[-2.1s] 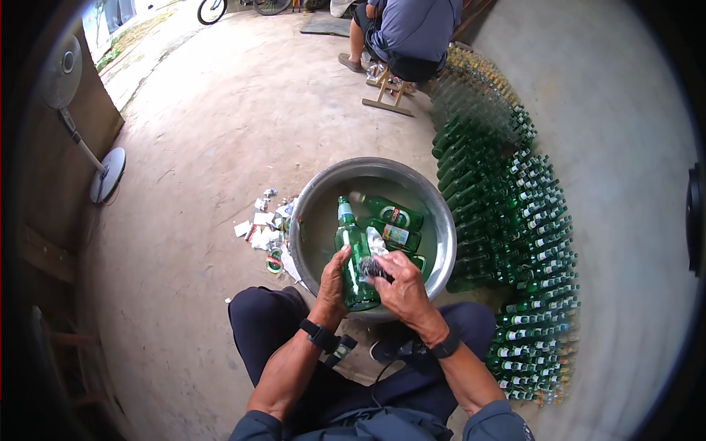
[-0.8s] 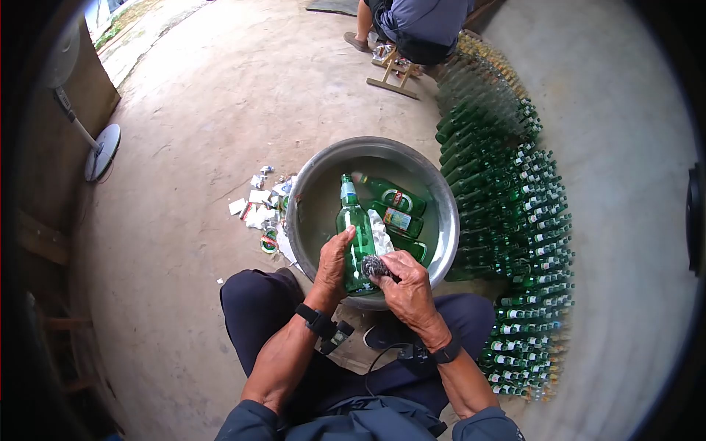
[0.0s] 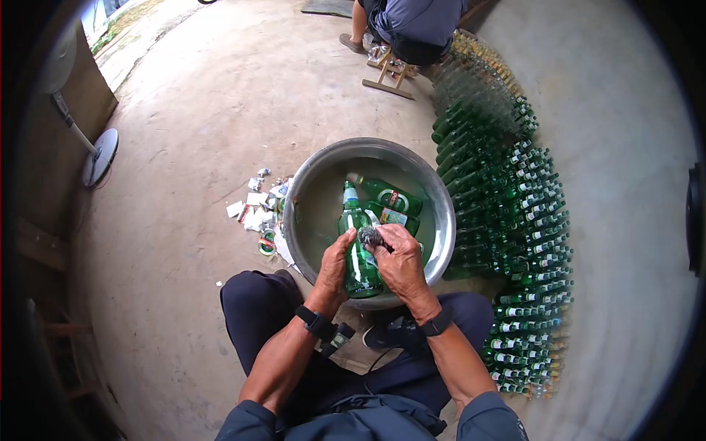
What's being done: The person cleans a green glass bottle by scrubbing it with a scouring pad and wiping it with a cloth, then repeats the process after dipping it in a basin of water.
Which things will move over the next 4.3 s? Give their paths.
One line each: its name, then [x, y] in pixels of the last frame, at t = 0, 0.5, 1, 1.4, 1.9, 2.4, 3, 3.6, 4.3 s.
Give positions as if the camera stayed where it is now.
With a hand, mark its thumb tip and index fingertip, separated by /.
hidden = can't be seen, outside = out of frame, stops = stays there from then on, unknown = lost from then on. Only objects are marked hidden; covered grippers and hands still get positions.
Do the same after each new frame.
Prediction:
green glass bottle: [357, 245] [363, 246] [364, 248] [360, 240] [358, 233] [370, 244] [359, 236] [373, 245] [342, 235]
steel wool scouring pad: [370, 237] [377, 240] [376, 241] [382, 251] [380, 254] [384, 218] [371, 244] [390, 203] [371, 247]
left hand: [348, 225]/[362, 230] [355, 230]/[368, 232] [355, 233]/[365, 237] [354, 225]/[370, 229] [348, 221]/[364, 225] [356, 229]/[372, 232] [348, 223]/[362, 223] [364, 231]/[375, 228] [342, 228]/[340, 223]
right hand: [373, 244]/[371, 228] [378, 247]/[378, 232] [376, 248]/[378, 234] [377, 259]/[380, 244] [377, 263]/[382, 247] [382, 226]/[388, 211] [372, 252]/[374, 233] [386, 211]/[392, 196] [367, 254]/[367, 255]

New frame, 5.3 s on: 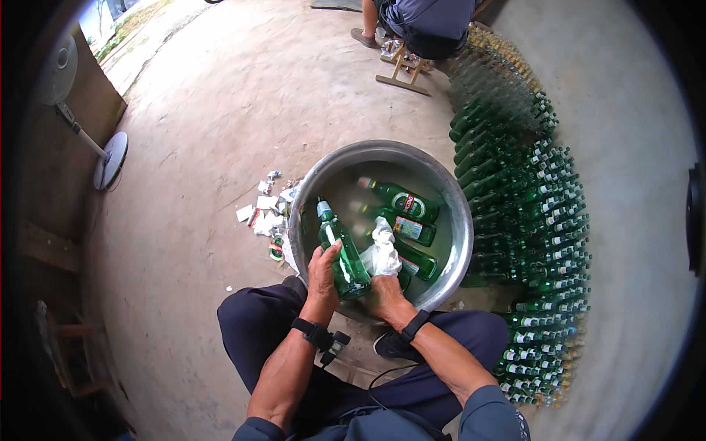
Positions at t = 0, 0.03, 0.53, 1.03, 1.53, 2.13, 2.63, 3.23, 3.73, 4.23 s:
green glass bottle: [341, 251] [341, 250] [341, 256] [357, 263] [353, 254] [342, 242] [359, 247] [381, 272] [380, 258] [383, 264]
white cloth: [382, 250] [382, 250] [371, 249] [342, 261] [362, 231] [347, 271] [392, 285] [400, 227] [411, 252] [410, 238]
left hand: [337, 242]/[339, 240] [337, 242]/[339, 240] [338, 245]/[338, 243] [352, 255]/[357, 251] [341, 242]/[354, 248] [341, 236]/[343, 237] [342, 231]/[364, 235] [372, 250]/[385, 254] [371, 250]/[379, 247] [382, 261]/[376, 250]
right hand: [364, 286]/[364, 284] [366, 286]/[366, 284] [372, 265]/[375, 248] [352, 256]/[349, 246] [375, 238]/[377, 226] [359, 274]/[363, 259] [398, 268]/[398, 261] [397, 214]/[400, 209] [412, 239]/[413, 235] [404, 227]/[407, 229]

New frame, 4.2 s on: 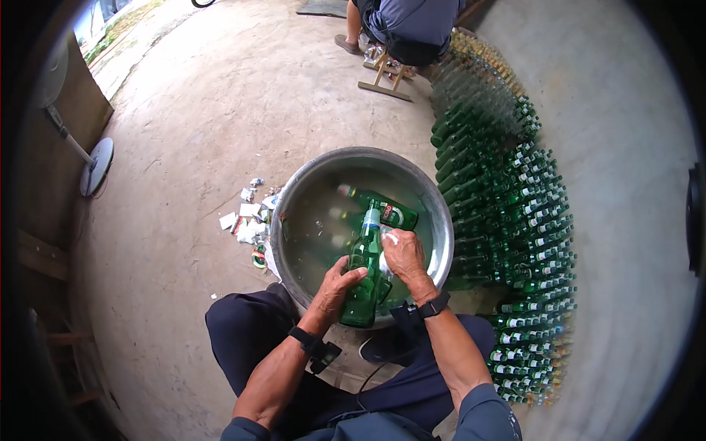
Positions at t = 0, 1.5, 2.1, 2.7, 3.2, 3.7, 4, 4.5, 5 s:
green glass bottle: [364, 270] [349, 250] [344, 249] [360, 264] [344, 258] [338, 253] [329, 251] [337, 254] [326, 249]
white cloth: [388, 245] [377, 306] [402, 288] [396, 248] [384, 276] [379, 253] stops
left hand: [362, 267]/[357, 257] [342, 247]/[350, 246] [338, 244]/[359, 245] [344, 248]/[367, 253] [320, 243]/[342, 241] [312, 239]/[350, 236] [302, 236]/[339, 235] [315, 240]/[347, 240] [301, 237]/[334, 235]
right hand: [384, 233]/[387, 235] [343, 297]/[362, 276] [342, 283]/[371, 249] [391, 232]/[386, 223] [377, 283]/[375, 265] [377, 270]/[385, 249] [342, 290]/[335, 284] [337, 299]/[330, 283] [370, 280]/[368, 269]

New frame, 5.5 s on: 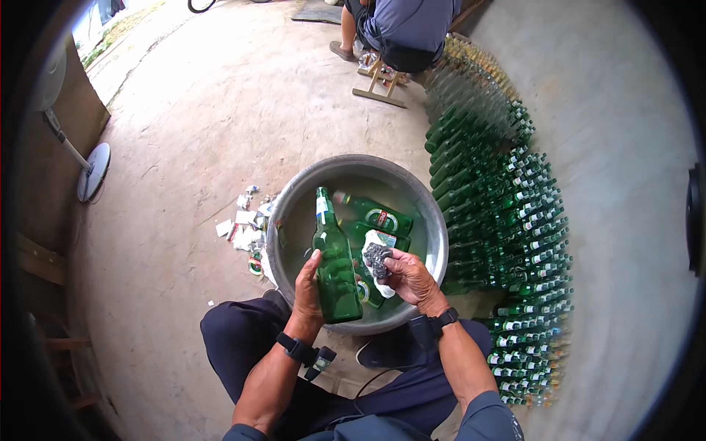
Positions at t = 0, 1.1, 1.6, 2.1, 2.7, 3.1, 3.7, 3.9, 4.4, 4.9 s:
green glass bottle: [333, 261] [357, 276] [359, 290] [368, 297] [370, 303] [365, 305] stops
steel wool scouring pad: [377, 260] [382, 245] [380, 255] [396, 265] [397, 263] [381, 246] [378, 264] [378, 254] stops
left hand: [313, 247]/[342, 249] [347, 266]/[362, 264] [349, 272]/[367, 279] [352, 275]/[377, 285] [374, 290]/[377, 291] [369, 289]/[373, 296] [368, 288]/[373, 299] [367, 285]/[372, 295] stops
right hand: [387, 255]/[375, 250] [387, 245]/[383, 227] [374, 261]/[381, 239] [390, 271]/[394, 250] [388, 267]/[395, 251] [375, 248]/[382, 236] [371, 268]/[374, 260] [372, 257]/[377, 252] stops

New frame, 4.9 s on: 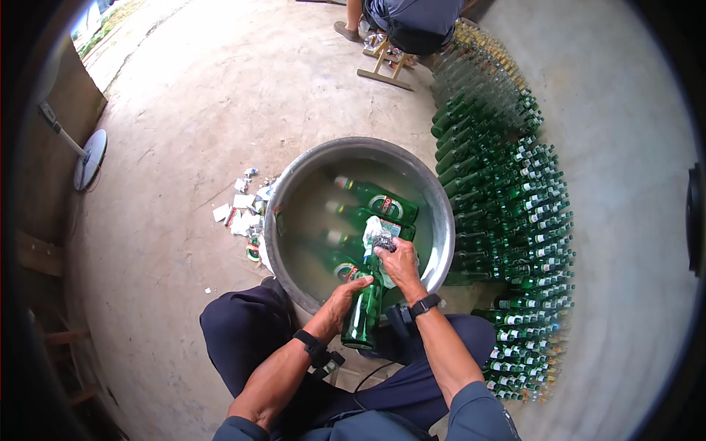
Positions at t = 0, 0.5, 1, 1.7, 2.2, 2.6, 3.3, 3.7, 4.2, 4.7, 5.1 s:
green glass bottle: [365, 298] [364, 297] [367, 297] [381, 312] [388, 310] [382, 302] [390, 306] [390, 306] [390, 306] [391, 308] [395, 313]
steel wool scouring pad: [383, 243] [383, 239] [396, 251] [423, 245] [423, 230] [413, 245] [431, 228] [432, 243] [426, 232] [430, 243] [433, 229]
left hand: [371, 276]/[376, 284] [366, 273]/[372, 282] [366, 273]/[376, 281] [378, 287]/[396, 300] [386, 286]/[405, 299] [396, 301]/[387, 283] [396, 298]/[398, 288] [388, 296]/[402, 290] [392, 297]/[403, 296] [386, 291]/[409, 302] [394, 297]/[412, 307]
right hand: [377, 247]/[381, 241] [376, 240]/[382, 239] [388, 250]/[384, 244] [410, 247]/[408, 219] [410, 228]/[404, 228] [402, 242]/[399, 221] [421, 225]/[410, 219] [420, 256]/[420, 212] [413, 232]/[409, 217] [420, 250]/[420, 212] [422, 227]/[414, 222]

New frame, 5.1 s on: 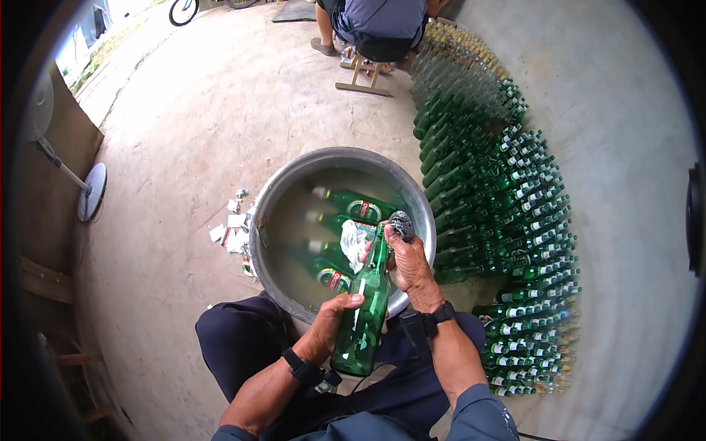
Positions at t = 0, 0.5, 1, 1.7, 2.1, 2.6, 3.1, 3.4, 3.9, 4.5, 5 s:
green glass bottle: [364, 309] [365, 309] [371, 311] [372, 310] [366, 296] [361, 293] [363, 315] [369, 312] [365, 310] [369, 309] [369, 306]
steel wool scouring pad: [400, 225] [400, 239] [404, 228] [395, 235] [402, 233] [389, 247] [400, 246] [402, 231] [397, 247] [403, 231] [393, 239]
left hand: [359, 293]/[384, 303] [360, 298]/[385, 300] [367, 300]/[383, 301] [367, 295]/[385, 298] [364, 291]/[373, 291] [352, 283]/[371, 287] [354, 295]/[384, 304] [359, 294]/[388, 303] [357, 292]/[386, 298] stops
right hand: [387, 224]/[382, 220] [387, 248]/[382, 214] [395, 222]/[377, 229] [379, 241]/[379, 219] [391, 238]/[400, 212] [376, 251]/[381, 229] [383, 254]/[386, 217] [389, 230]/[393, 206] [381, 260]/[380, 225] [392, 236]/[394, 208] [377, 245]/[379, 216]

